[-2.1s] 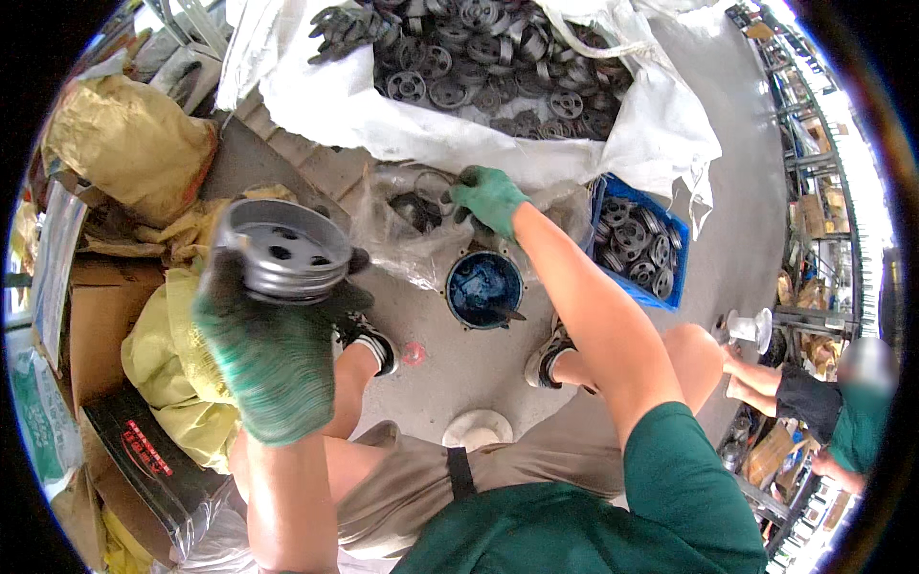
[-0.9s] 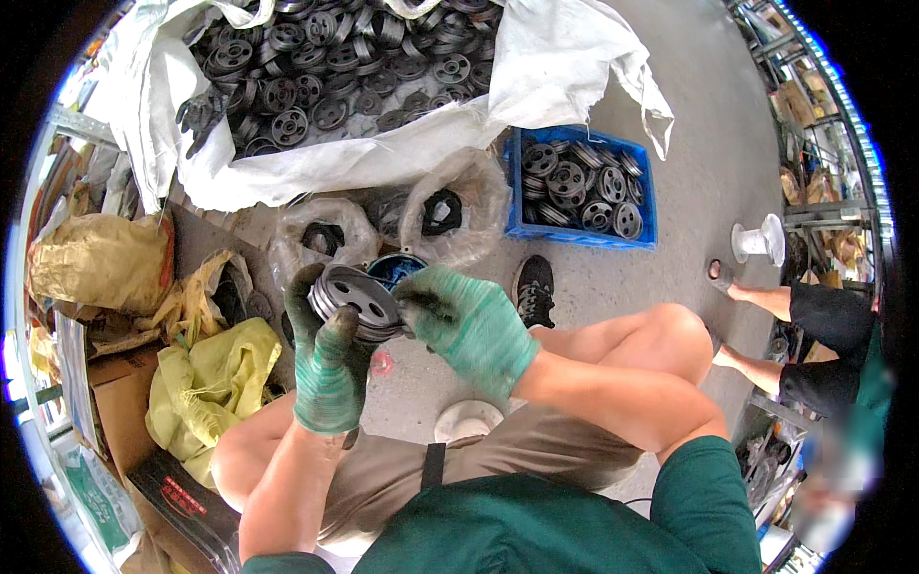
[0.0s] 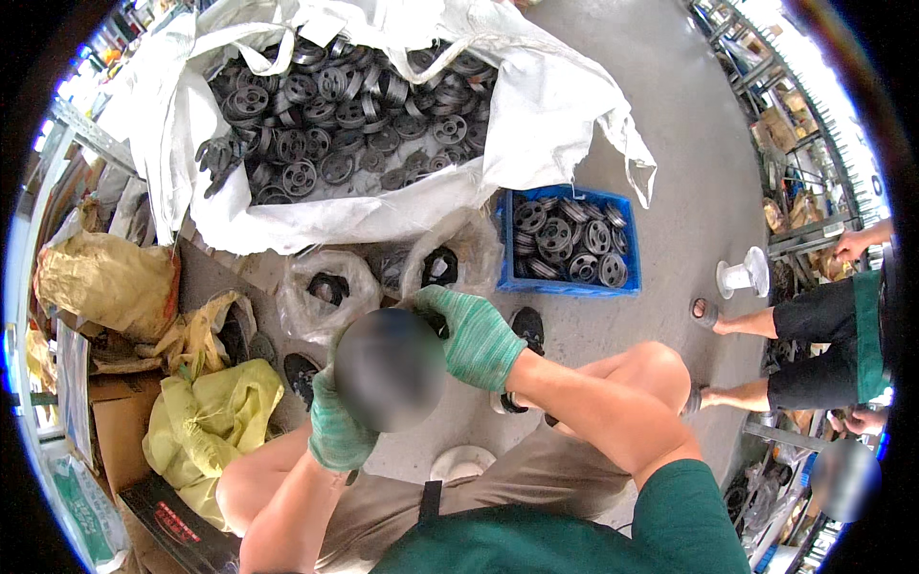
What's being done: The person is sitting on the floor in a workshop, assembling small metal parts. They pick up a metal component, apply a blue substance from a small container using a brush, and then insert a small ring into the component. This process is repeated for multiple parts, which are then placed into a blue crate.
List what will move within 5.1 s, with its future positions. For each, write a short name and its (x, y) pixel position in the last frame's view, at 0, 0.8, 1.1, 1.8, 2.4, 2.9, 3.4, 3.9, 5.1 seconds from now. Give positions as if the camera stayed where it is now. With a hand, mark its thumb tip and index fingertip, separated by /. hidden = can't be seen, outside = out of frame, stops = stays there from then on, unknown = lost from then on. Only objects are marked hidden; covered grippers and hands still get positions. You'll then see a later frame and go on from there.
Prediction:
grey metal grooved piston wheel: (388, 367) (361, 355) (382, 377) (535, 294) (555, 262) hidden hidden hidden hidden
grey metal grooved piston wheel: hidden hidden hidden hidden hidden hidden hidden (372, 144) (241, 322)
left hand: (364, 377)/(381, 341) (307, 332)/(362, 313) (325, 370)/(372, 319) (419, 388)/(406, 331) (380, 404)/(372, 329) (353, 410)/(346, 348) (376, 408)/(370, 349) (348, 385)/(341, 334) (162, 303)/(251, 265)
right hand: (412, 342)/(408, 307) (408, 272)/(399, 227) (436, 372)/(399, 316) (538, 306)/(549, 293) (549, 269)/(548, 260) (562, 292)/(575, 268) (542, 231)/(541, 223) (372, 153)/(372, 143) (441, 370)/(423, 350)

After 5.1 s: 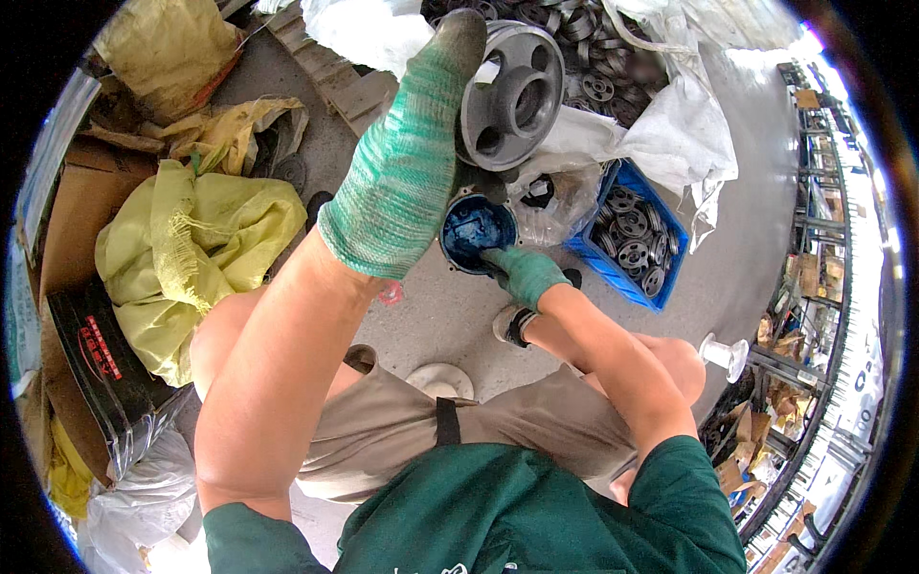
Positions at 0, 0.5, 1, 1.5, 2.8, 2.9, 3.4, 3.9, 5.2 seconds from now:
grey metal grooved piston wheel: (508, 96) (478, 72) (481, 74) (499, 113) (551, 229) (567, 229) (500, 179) (258, 49) (314, 58)
small brush with blue-coated tip: (485, 261) (493, 246) (489, 245) (612, 177) (623, 245) (616, 251) (612, 207) (493, 270) (493, 270)
left hand: outside/(548, 59) (399, 13)/(482, 37) (425, 35)/(465, 31) (533, 154)/(461, 49) (536, 168)/(553, 193) (594, 248)/(551, 170) (449, 172)/(476, 123) (149, 68)/(239, 16) (194, 81)/(247, 39)
right hand: (495, 281)/(484, 253) (499, 255)/(496, 238) (493, 255)/(490, 240) (666, 181)/(633, 173) (626, 278)/(637, 259) (612, 279)/(621, 251) (632, 203)/(616, 202) (510, 250)/(511, 235) (533, 199)/(538, 191)

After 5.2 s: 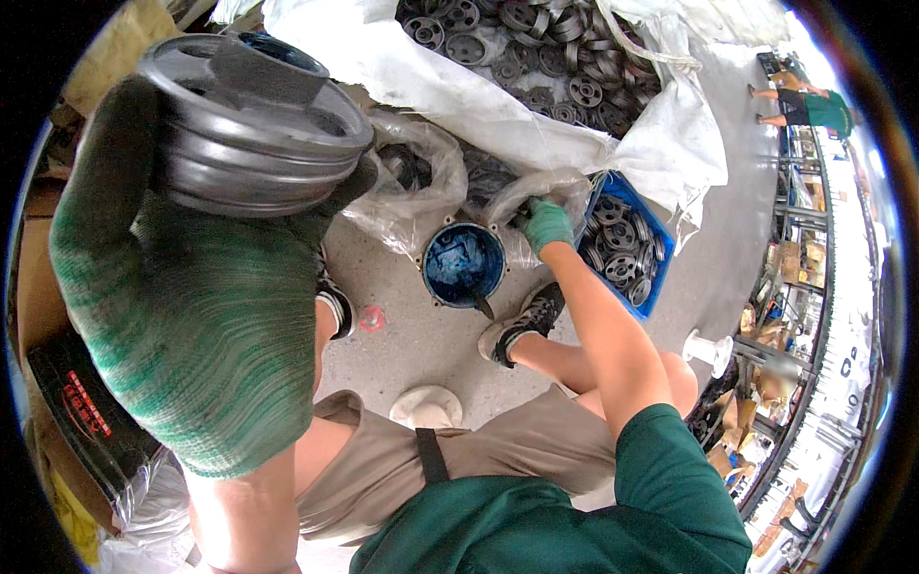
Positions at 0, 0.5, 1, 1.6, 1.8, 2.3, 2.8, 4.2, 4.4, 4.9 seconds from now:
grey metal grooved piston wheel: (254, 125) (338, 109) (491, 167) (556, 212) (560, 223) (524, 222) (521, 234) (567, 326) (560, 333) (285, 66)
thin black ring: hidden (541, 202) (577, 197) (592, 233) (588, 227) (580, 207) (546, 219) (569, 291) hidden hidden
left hand: (94, 211)/(163, 102) (158, 143)/(245, 53) (476, 161)/(466, 101) (609, 286)/(500, 132) (612, 300)/(510, 142) (568, 268)/(488, 159) (506, 217)/(500, 171) (610, 370)/(529, 191) (600, 383)/(530, 191) (199, 76)/(298, 26)
right hand: (516, 214)/(520, 205) (545, 211)/(543, 205) (591, 212)/(585, 203) (588, 296)/(610, 267) (582, 297)/(604, 269) (558, 308)/(580, 279) (586, 281)/(600, 237) (608, 293)/(615, 252) (581, 330)/(590, 268) (503, 126)/(494, 91)

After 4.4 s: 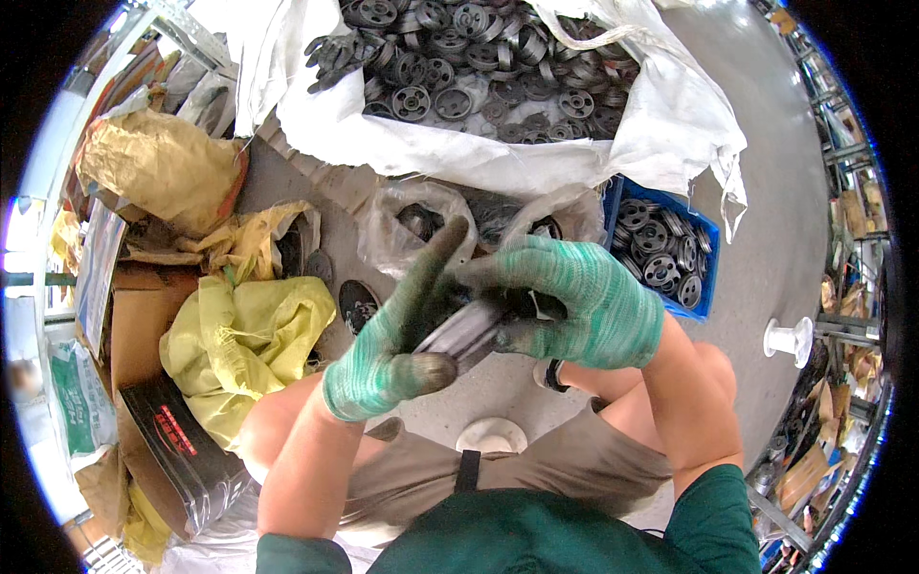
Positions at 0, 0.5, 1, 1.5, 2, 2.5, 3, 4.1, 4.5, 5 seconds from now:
grey metal grooved piston wheel: (462, 333) (242, 208) (212, 218) (218, 221) (392, 242) (437, 234) (430, 240) (422, 251) (452, 281) (466, 325)
thin black ring: hidden hidden hidden (452, 207) (444, 159) (480, 240) (438, 235) (428, 231) (457, 236) (461, 277)
left hand: (437, 362)/(448, 224) (204, 225)/(245, 182) (216, 262)/(216, 215) (189, 252)/(215, 204) (377, 259)/(367, 185) (447, 261)/(412, 186) (412, 252)/(402, 184) (341, 235)/(406, 199) (377, 245)/(443, 219) (429, 307)/(443, 231)
right hand: (506, 331)/(478, 273) (433, 176)/(424, 149) (435, 225)/(456, 216) (448, 214)/(460, 210) (476, 223)/(476, 202) (482, 305)/(488, 269) (475, 302)/(483, 272) (495, 259)/(484, 210) (510, 238)/(501, 185) (530, 293)/(512, 260)

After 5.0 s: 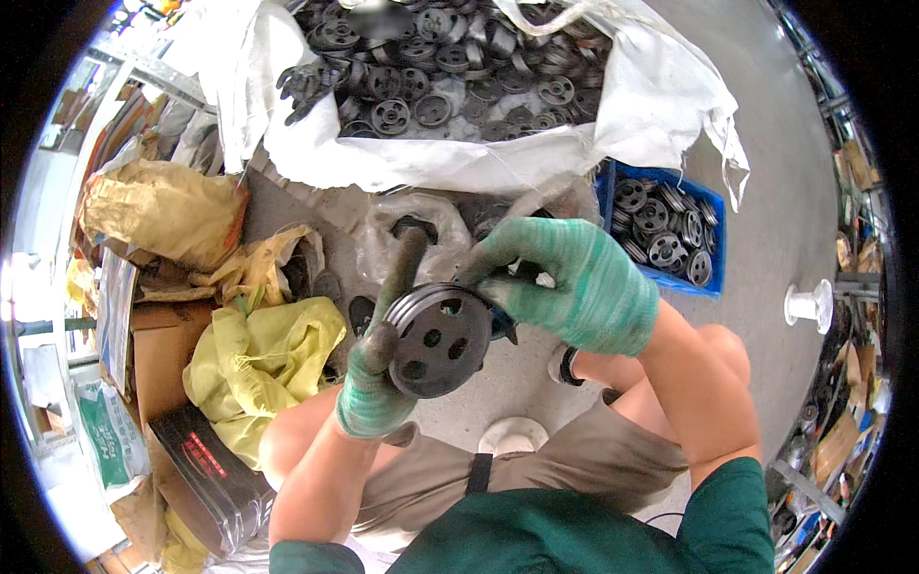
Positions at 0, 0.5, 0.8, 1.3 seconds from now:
grey metal grooved piston wheel: (435, 340) (528, 355) (717, 231) (707, 256)
left hand: (380, 332)/(412, 249) (512, 371)/(484, 279) (508, 368)/(502, 296) (504, 363)/(507, 290)
right hand: (492, 301)/(471, 270) (553, 358)/(542, 328) (710, 234)/(723, 232) (703, 265)/(704, 261)

